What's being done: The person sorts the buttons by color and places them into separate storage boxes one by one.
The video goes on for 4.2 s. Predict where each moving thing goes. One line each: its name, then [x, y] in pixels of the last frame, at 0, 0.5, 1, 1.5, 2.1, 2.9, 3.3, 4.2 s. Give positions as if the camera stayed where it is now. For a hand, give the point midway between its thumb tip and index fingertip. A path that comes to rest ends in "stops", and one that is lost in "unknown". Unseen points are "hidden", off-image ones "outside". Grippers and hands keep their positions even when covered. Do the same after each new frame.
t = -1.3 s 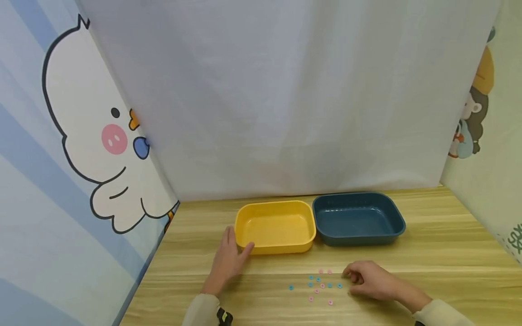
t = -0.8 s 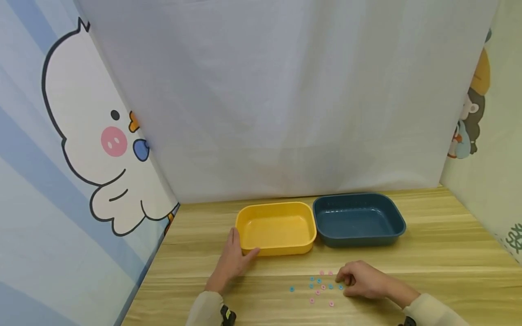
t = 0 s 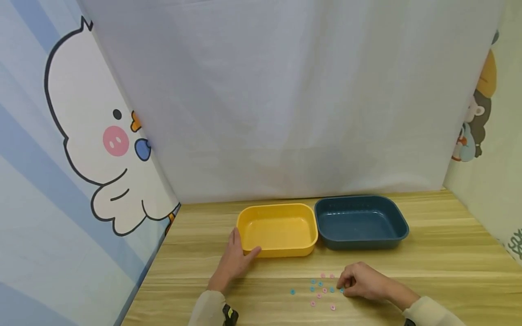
small blue button: [343, 291] [343, 290] hidden hidden hidden [321, 238] [310, 235] [302, 228]
right hand: [332, 283] [332, 284] [336, 284] [336, 273] [327, 250] [314, 234] [302, 231] [295, 225]

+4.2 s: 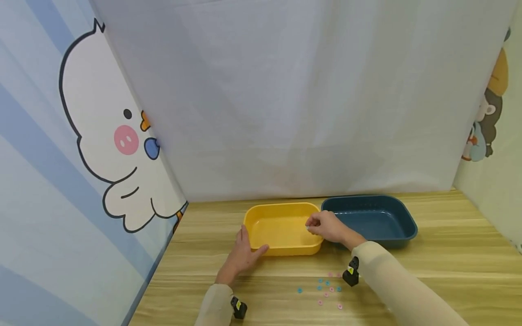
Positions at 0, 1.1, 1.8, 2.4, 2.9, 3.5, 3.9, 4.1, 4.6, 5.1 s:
small blue button: [308, 227] [309, 238] stops
right hand: [301, 224] [302, 219] [316, 248] [331, 273] [331, 279] [330, 282] [329, 282] [330, 282] [337, 282] [337, 271]

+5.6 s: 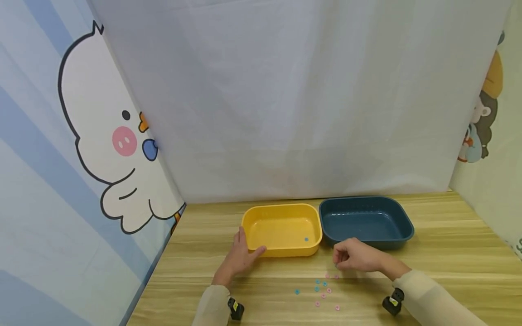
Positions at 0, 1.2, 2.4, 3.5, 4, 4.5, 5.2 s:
small blue button: hidden [318, 239] [310, 225] [310, 237] stops
right hand: [329, 260] [311, 235] [304, 222] [303, 218] [306, 224] [311, 246] [317, 273]

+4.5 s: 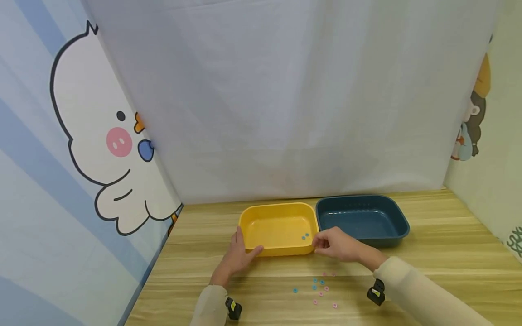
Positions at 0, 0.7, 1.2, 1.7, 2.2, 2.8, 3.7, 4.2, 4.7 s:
small blue button: [322, 283] [322, 283] [322, 283] [321, 286] [321, 285] [320, 272] [318, 252] [320, 244] [317, 239]
right hand: [308, 245] [314, 272] [314, 278] [313, 278] [313, 278] [314, 270] [312, 248] [313, 239] [309, 234]

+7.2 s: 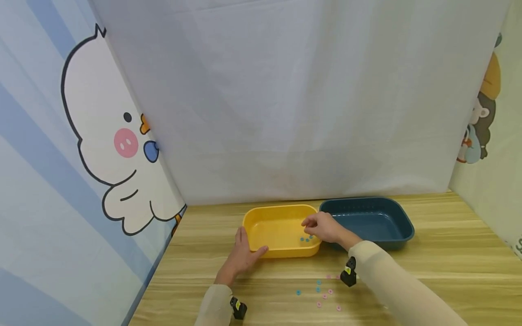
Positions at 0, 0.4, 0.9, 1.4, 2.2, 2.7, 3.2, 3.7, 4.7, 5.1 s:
small blue button: [319, 283] [319, 283] [319, 283] [319, 283] [319, 283] [319, 283] [319, 282] [318, 281] [318, 265] [316, 253]
right hand: [298, 224] [302, 231] [307, 250] [314, 266] [312, 272] [311, 274] [311, 275] [312, 275] [312, 259] [309, 249]

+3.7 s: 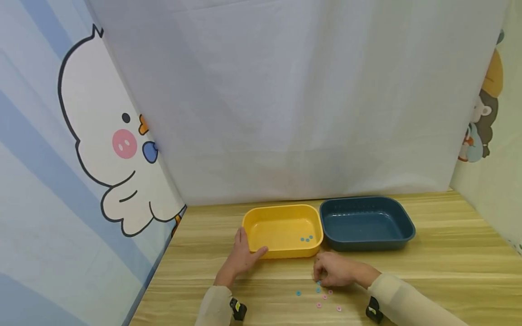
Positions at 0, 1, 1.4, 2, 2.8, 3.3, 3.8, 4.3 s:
small blue button: [319, 282] [318, 266] [316, 253] [308, 238] [303, 229] [304, 226] [304, 235] [304, 235]
right hand: [313, 276] [312, 260] [309, 249] [301, 232] [297, 225] stops

